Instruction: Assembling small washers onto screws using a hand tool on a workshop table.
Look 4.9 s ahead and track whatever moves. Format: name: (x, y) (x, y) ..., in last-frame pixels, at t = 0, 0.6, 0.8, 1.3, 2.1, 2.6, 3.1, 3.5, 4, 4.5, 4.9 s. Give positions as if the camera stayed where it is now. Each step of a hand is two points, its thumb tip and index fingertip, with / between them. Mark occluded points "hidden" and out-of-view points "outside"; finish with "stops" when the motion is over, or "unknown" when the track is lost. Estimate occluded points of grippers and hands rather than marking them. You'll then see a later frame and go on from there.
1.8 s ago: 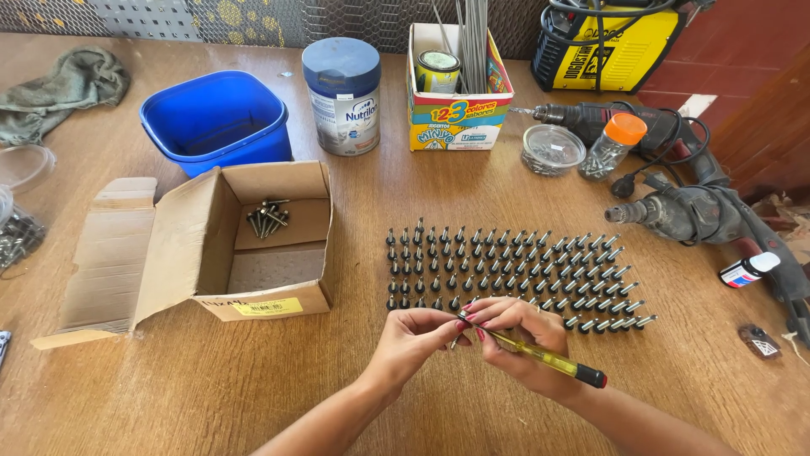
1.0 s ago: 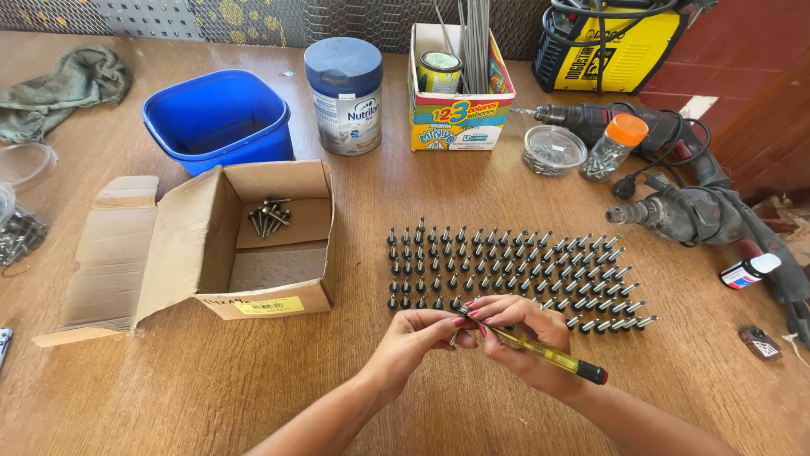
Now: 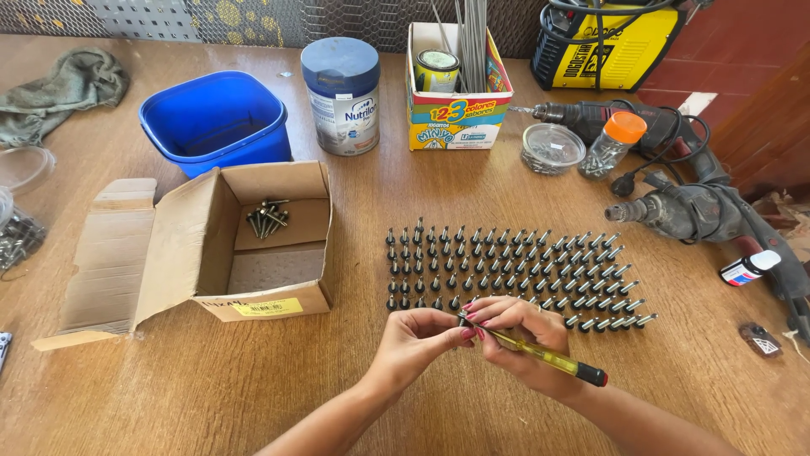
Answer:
left hand: (470, 333)/(468, 328) (462, 324)/(474, 328) (466, 328)/(473, 328) (471, 330)/(476, 332) (459, 320)/(477, 326) (471, 338)/(474, 330) (466, 328)/(479, 331) (466, 327)/(481, 335) (469, 335)/(469, 334) (465, 329)/(480, 337) (465, 328)/(485, 336)
right hand: (476, 336)/(488, 332) (478, 334)/(488, 327) (478, 334)/(486, 329) (486, 322)/(490, 315) (477, 332)/(486, 329) (478, 335)/(487, 330) (482, 332)/(489, 329) stops

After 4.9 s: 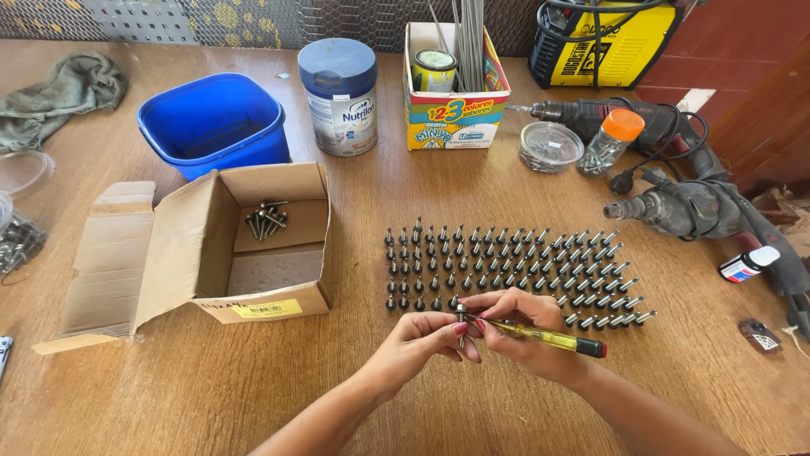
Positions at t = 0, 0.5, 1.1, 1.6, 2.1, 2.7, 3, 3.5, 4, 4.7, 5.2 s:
left hand: (464, 326)/(483, 334) (469, 338)/(464, 337) (469, 338)/(467, 338) (471, 337)/(474, 339) (466, 331)/(477, 336) (468, 334)/(479, 338) (467, 335)/(481, 345) (468, 340)/(468, 338) (468, 335)/(479, 345) (467, 338)/(470, 337) (466, 335)/(488, 341)

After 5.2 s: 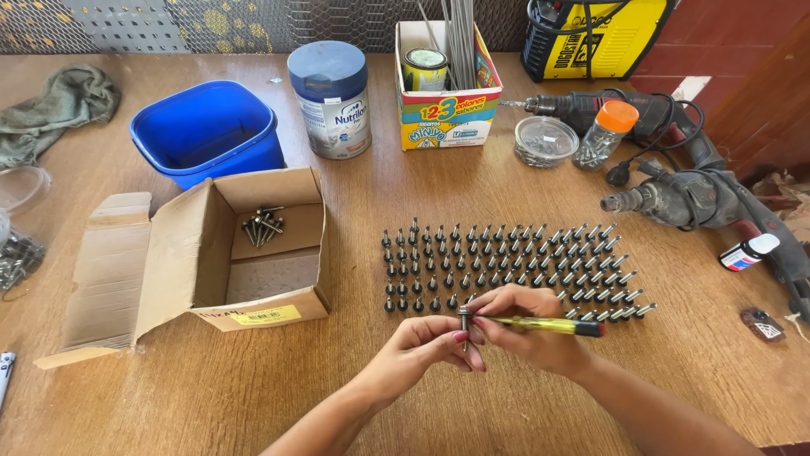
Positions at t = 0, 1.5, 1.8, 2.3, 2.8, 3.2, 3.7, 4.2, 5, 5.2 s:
yellow screwdriver with black and red cap: (540, 324) (523, 353) (528, 337) (519, 357) (525, 373) (534, 366) (583, 319) (591, 338) (534, 336) (525, 340)
metal screw with black washer: (464, 327) (449, 300) (460, 309) (455, 311) (343, 229) (280, 264) (261, 295) stops
metal screw with black washer: hidden hidden hidden hidden hidden hidden hidden (507, 312) (468, 303) (465, 312)
left hand: (463, 334)/(485, 339) (454, 316)/(461, 299) (462, 327)/(470, 314) (458, 323)/(464, 309) (351, 238)/(353, 228) (286, 273)/(276, 265) (455, 312)/(448, 316) (519, 316)/(504, 318) (461, 311)/(463, 305) (471, 325)/(473, 318)
right hand: (482, 324)/(483, 319) (470, 331)/(456, 315) (467, 327)/(456, 329) (466, 336)/(457, 326) (478, 336)/(471, 319) (495, 331)/(474, 313) (555, 262)/(523, 255) (560, 286)/(524, 269) (483, 303)/(470, 290) (473, 311)/(462, 304)

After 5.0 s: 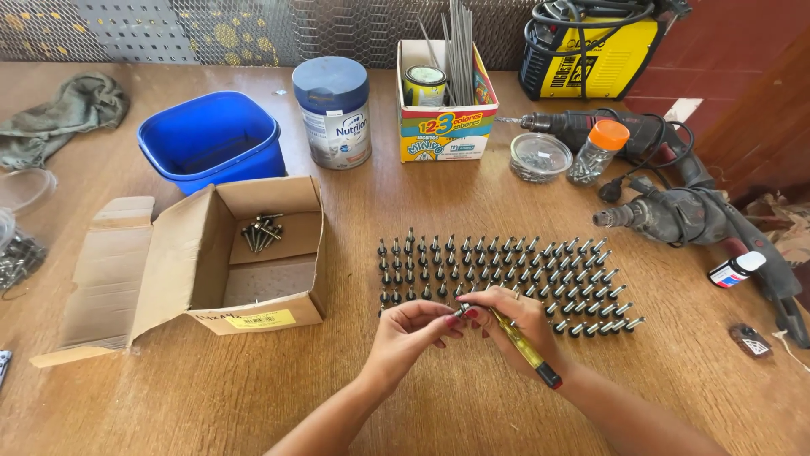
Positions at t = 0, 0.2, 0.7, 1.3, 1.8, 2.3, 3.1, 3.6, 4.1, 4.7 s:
yellow screwdriver with black and red cap: (523, 346) (514, 350) (514, 351) (532, 335) (528, 315) (532, 336) (529, 342) (524, 343) (515, 347) (531, 329)
metal screw with black washer: (459, 313) (456, 322) (456, 320) (450, 323) stops
left hand: (452, 321)/(454, 315) (462, 334)/(464, 328) (458, 329)/(467, 332) (450, 320)/(464, 324) (451, 320)/(463, 325) (452, 321)/(463, 333) (451, 323)/(461, 333) (453, 327)/(459, 334) (455, 336)/(455, 346) (447, 318)/(463, 328)
right hand: (473, 312)/(461, 300) (464, 321)/(453, 313) (465, 322)/(455, 311) (474, 319)/(471, 303) (473, 327)/(473, 312) (466, 331)/(474, 328) (464, 334)/(471, 328) (461, 334)/(468, 331) (454, 340)/(460, 333) (473, 327)/(470, 313)

